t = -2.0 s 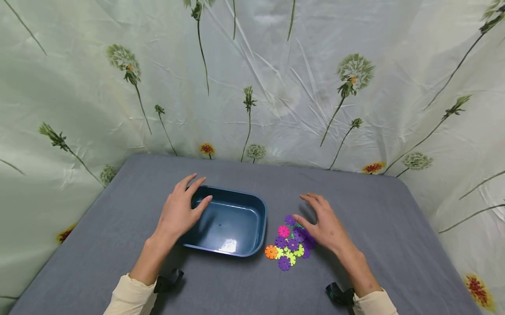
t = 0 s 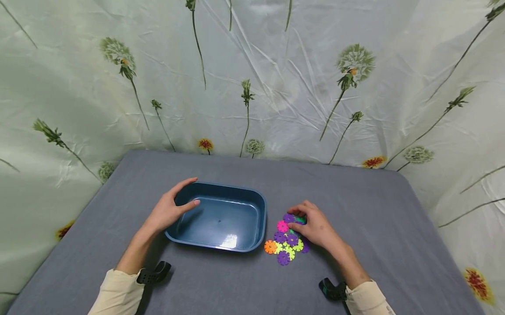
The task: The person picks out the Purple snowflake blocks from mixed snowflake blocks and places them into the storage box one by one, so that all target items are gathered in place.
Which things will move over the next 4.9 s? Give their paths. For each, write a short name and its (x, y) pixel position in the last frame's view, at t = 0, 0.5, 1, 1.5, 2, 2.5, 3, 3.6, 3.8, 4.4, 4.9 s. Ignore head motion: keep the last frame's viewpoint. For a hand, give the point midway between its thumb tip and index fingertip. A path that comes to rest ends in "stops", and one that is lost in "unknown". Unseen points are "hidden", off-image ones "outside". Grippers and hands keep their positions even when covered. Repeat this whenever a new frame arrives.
purple snowflake block: (289, 218) (289, 217) (287, 212) (278, 208) (272, 202) (263, 203) (257, 203) (253, 202) (252, 202) (251, 207) (250, 210)
left hand: (195, 190) (191, 188) (183, 194) stops
right hand: (287, 220) (287, 219) (284, 215) (274, 211) (268, 205) (259, 206) (253, 206) (250, 205) (248, 205) (247, 209) (245, 213)

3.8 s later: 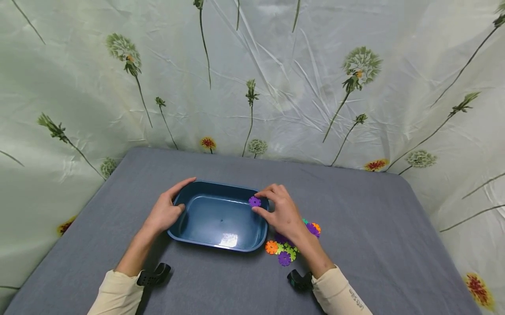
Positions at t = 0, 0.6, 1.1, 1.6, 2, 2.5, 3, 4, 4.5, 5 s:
purple snowflake block: (255, 202) (254, 207) (252, 210) (251, 214) (251, 212) stops
left hand: (184, 194) (184, 193) (184, 193) (187, 190) (184, 190) (188, 199) (188, 204) (187, 209) stops
right hand: (251, 205) (250, 209) (248, 213) (248, 212) (246, 207) (247, 204) (251, 207) (272, 212) (280, 218) (282, 223)

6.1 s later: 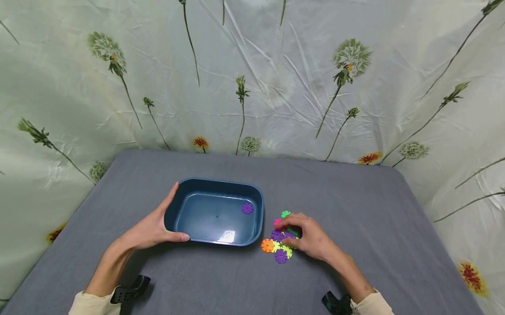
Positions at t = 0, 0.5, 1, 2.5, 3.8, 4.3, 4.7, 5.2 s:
purple snowflake block: (277, 235) (277, 237) (275, 233) (263, 210) (248, 216) (246, 219) stops
right hand: (276, 237) (274, 240) (272, 234) (259, 214) (241, 221) stops

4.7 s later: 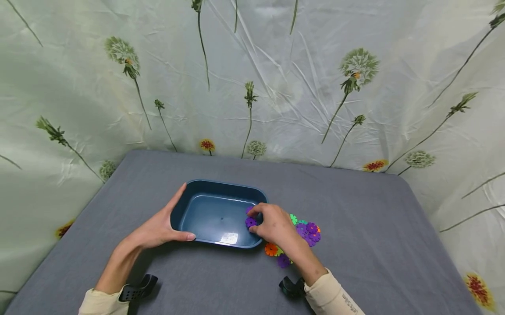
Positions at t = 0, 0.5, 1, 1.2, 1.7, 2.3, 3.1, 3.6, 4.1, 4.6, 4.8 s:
right hand: (245, 226) (245, 223) (261, 218) (269, 217) (280, 225) (289, 236) (297, 243) (303, 236) (305, 233) (308, 231) (309, 230)

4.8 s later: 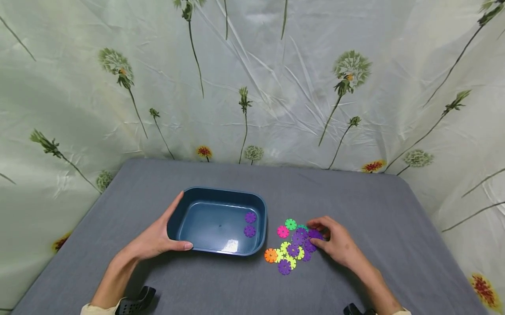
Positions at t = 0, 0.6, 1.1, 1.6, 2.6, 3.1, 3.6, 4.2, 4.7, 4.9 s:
purple snowflake block: (315, 235) (309, 230) (294, 222) (283, 223) (265, 221) (260, 224) (254, 228) (248, 231) (245, 236) (244, 237)
right hand: (308, 235) (303, 230) (290, 224) (279, 226) (261, 224) (256, 227) (249, 230) (242, 234) (238, 239) (238, 239)

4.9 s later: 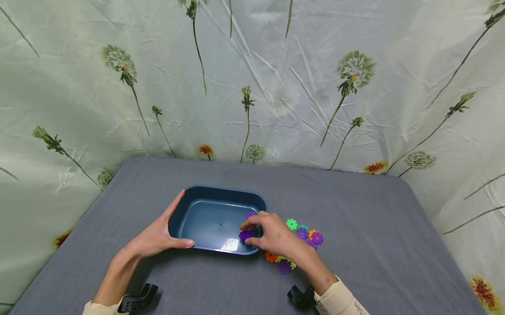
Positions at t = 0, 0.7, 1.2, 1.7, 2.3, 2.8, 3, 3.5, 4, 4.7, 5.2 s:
purple snowflake block: (245, 236) (247, 246) stops
purple snowflake block: (301, 234) (301, 234) (301, 234) (301, 234) (301, 234) (300, 236) (300, 237) (300, 238) (297, 233) (285, 219) (278, 210)
right hand: (240, 238) (246, 229) (265, 219) (283, 221) (292, 236) (294, 239) (294, 240) (294, 243) (293, 234) (284, 220) (276, 213)

